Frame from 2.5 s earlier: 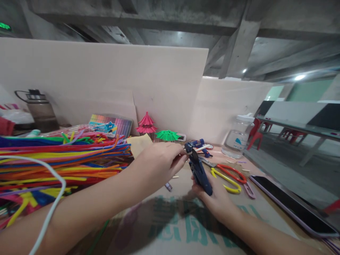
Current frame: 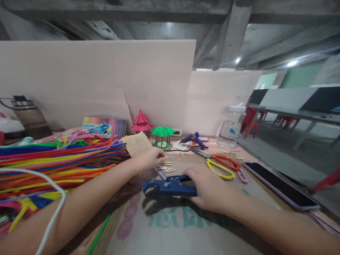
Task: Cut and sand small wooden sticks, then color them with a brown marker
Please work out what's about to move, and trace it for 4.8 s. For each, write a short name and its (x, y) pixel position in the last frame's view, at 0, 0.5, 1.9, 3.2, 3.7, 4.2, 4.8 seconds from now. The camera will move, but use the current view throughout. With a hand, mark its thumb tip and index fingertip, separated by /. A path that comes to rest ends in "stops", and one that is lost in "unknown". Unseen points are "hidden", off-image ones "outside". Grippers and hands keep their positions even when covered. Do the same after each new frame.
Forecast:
dark blue cutting pliers: (169, 187) (170, 184) (223, 139) (223, 154) stops
purple-grey pen: (161, 174) (161, 174) (161, 174) (161, 174) (159, 173) (181, 162) (205, 163)
left hand: (166, 159)/(164, 162) (164, 161)/(163, 164) (195, 170)/(195, 153) (176, 148)/(175, 147) (151, 164)/(156, 165) (167, 168)/(169, 170) (196, 215)/(203, 205)
right hand: (187, 192)/(184, 181) (182, 196)/(190, 183) (198, 152)/(195, 160) (300, 236)/(310, 246) (203, 192)/(208, 190) (185, 164)/(180, 157) (205, 144)/(213, 166)

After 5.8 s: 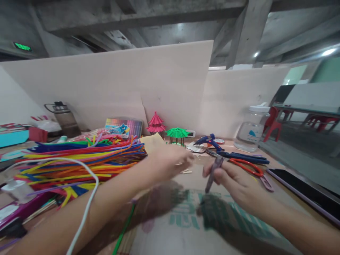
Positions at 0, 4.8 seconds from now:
left hand: (187, 163)/(189, 161) (186, 175)/(186, 174)

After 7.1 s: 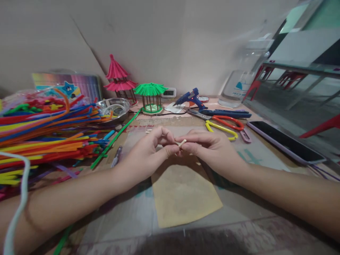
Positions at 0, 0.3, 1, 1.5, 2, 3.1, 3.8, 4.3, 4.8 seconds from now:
small wooden stick: (182, 143) (183, 142) (196, 134) (208, 118) (192, 168) (190, 148) (188, 151) (190, 155) (191, 158)
yellow sandpaper sheet: (185, 191) (185, 191) (185, 182) (182, 211) (180, 211) (189, 188) stops
left hand: (179, 147)/(173, 144) (179, 150)/(182, 139) (176, 166)/(177, 155) (172, 183)/(186, 183) (181, 158)/(178, 154) (134, 108)/(134, 108) (183, 192)/(177, 184) (184, 191)/(177, 185) (184, 189)/(179, 183)
right hand: (180, 146)/(175, 149) (183, 140)/(184, 148) (191, 135)/(195, 137) (201, 119)/(205, 123) (189, 172)/(188, 176) (186, 151)/(187, 157) (185, 153)/(187, 157) (185, 155)/(189, 160) (185, 157)/(189, 161)

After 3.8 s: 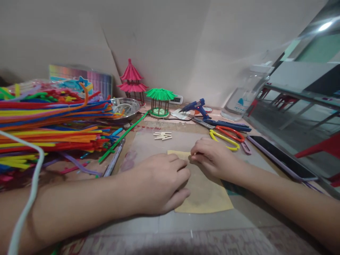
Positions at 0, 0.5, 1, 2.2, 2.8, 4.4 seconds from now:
small wooden stick: (193, 155) (195, 158) (197, 162) (192, 151) (189, 163) (190, 162)
left hand: (188, 193)/(182, 185) (189, 192)/(182, 187) (189, 191)/(184, 184) (188, 178)/(187, 175) (189, 165)/(181, 170) (188, 167)/(179, 170)
right hand: (191, 156)/(192, 161) (191, 159)/(194, 164) (190, 161)/(194, 165) (192, 150)/(195, 149) (186, 163)/(188, 166) (190, 161)/(186, 164)

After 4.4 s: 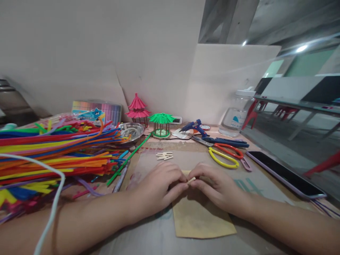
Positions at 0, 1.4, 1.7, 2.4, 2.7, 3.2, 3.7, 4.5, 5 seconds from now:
small wooden stick: (191, 181) hidden hidden (198, 176) (198, 175) (205, 163) hidden hidden hidden
right hand: (191, 181)/(188, 183) (87, 229)/(120, 219) (175, 172)/(172, 185) (193, 176)/(197, 180) (195, 170)/(199, 177) (203, 158)/(207, 163) (198, 174)/(199, 179) (197, 176)/(198, 181) (197, 176)/(200, 181)

